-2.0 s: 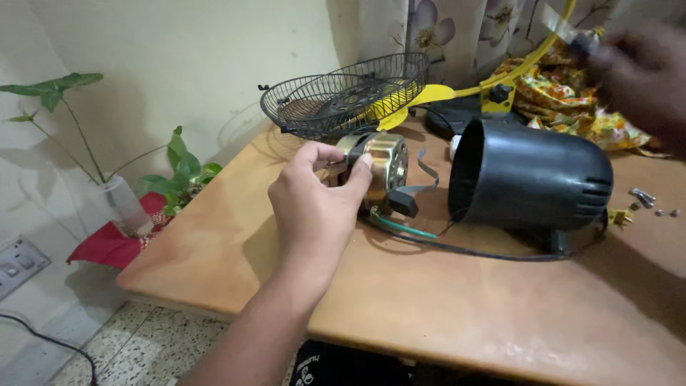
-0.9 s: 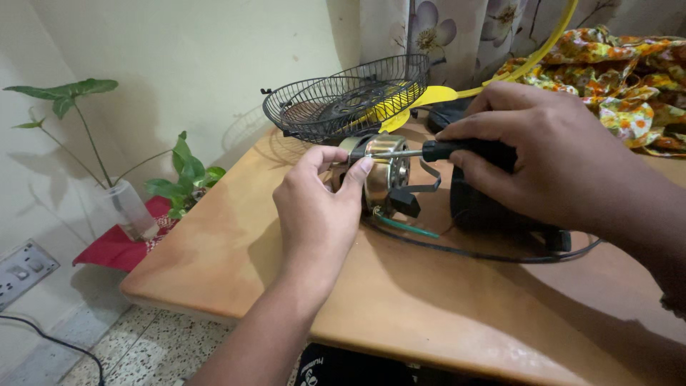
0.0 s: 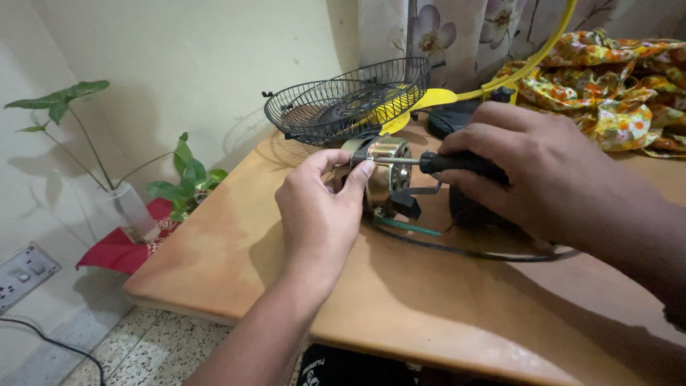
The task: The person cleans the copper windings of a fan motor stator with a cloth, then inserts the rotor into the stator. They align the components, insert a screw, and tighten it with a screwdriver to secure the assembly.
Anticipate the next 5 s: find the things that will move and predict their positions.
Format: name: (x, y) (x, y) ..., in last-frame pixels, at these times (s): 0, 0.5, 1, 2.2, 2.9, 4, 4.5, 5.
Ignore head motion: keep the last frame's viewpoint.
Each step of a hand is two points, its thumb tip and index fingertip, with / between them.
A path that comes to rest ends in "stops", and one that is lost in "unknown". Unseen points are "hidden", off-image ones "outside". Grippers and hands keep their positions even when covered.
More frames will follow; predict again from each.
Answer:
right hand: (447, 185)/(452, 156) (456, 189)/(450, 155) (452, 189)/(445, 139) (464, 185)/(455, 149) (460, 186)/(449, 149) (473, 183)/(469, 146) (472, 186)/(465, 146) (475, 186)/(477, 146)

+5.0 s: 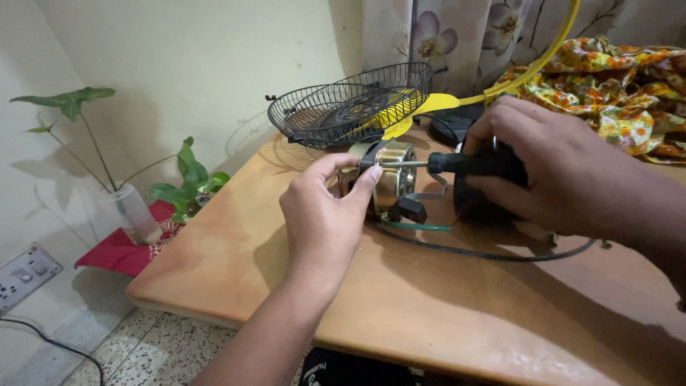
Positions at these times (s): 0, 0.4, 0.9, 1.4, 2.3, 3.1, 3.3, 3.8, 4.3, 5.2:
right hand: (478, 190)/(480, 150) (477, 193)/(478, 140) (478, 191)/(469, 137) (468, 181)/(463, 150) (475, 194)/(480, 136) (476, 183)/(469, 147) (469, 179)/(457, 144) (455, 174)/(459, 153) (465, 190)/(466, 148) (459, 186)/(457, 154)

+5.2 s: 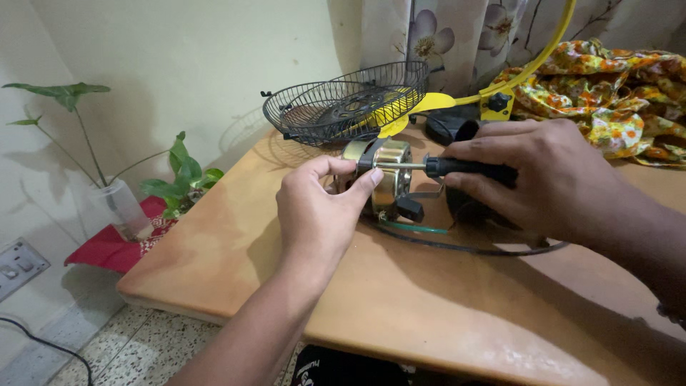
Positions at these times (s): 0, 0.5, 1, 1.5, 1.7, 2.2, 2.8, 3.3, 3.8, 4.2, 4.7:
brass-colored fan motor: (375, 175) (375, 175) (378, 175) (376, 174) (375, 173) (375, 174) (378, 175) (378, 174) (381, 172) (379, 167) (383, 150)
black-handled screwdriver: (445, 167) (446, 167) (449, 167) (448, 167) (447, 163) (447, 168) (450, 169) (448, 166) (465, 140) (488, 105) (498, 116)
left hand: (376, 172)/(357, 171) (377, 173)/(360, 173) (380, 174)/(362, 173) (377, 169)/(352, 168) (375, 169)/(352, 172) (377, 171)/(356, 174) (381, 174)/(359, 175) (381, 174)/(352, 172) (412, 192)/(355, 137) (400, 172)/(348, 139) (377, 121)/(349, 130)
right hand: (453, 184)/(452, 152) (449, 181)/(451, 153) (452, 177)/(458, 158) (458, 191)/(457, 152) (458, 186)/(448, 149) (448, 185)/(447, 155) (451, 184)/(446, 155) (452, 184)/(446, 153) (471, 158)/(468, 126) (467, 143)/(494, 106) (452, 160)/(455, 115)

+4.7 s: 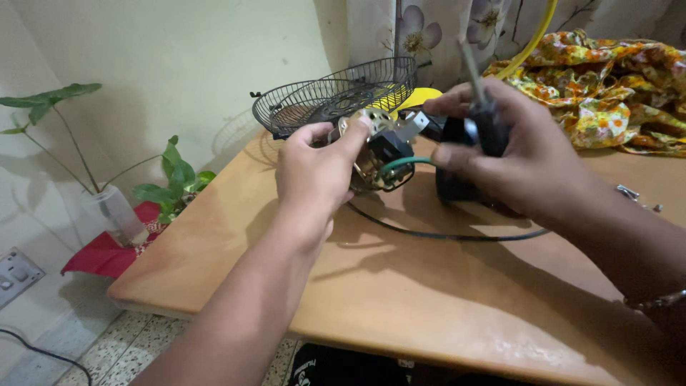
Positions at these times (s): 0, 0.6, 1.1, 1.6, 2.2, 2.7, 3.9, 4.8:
brass-colored fan motor: (373, 150) (390, 148) (396, 157) (392, 171) (387, 180) stops
black-handled screwdriver: (485, 113) (470, 123) (475, 123) (459, 130) (450, 132) (455, 132) (464, 138) (475, 174)
left hand: (365, 121)/(339, 131) (356, 117)/(371, 147) (394, 178)/(379, 156) (394, 187)/(348, 124) (398, 204)/(398, 145) (402, 200)/(396, 149) (401, 216)/(389, 155) (369, 196)/(363, 134)
right hand: (441, 158)/(443, 113) (434, 155)/(441, 95) (442, 154)/(434, 104) (433, 160)/(427, 150) (427, 160)/(415, 121) (430, 158)/(428, 113) (428, 165)/(430, 155) (460, 207)/(460, 205)

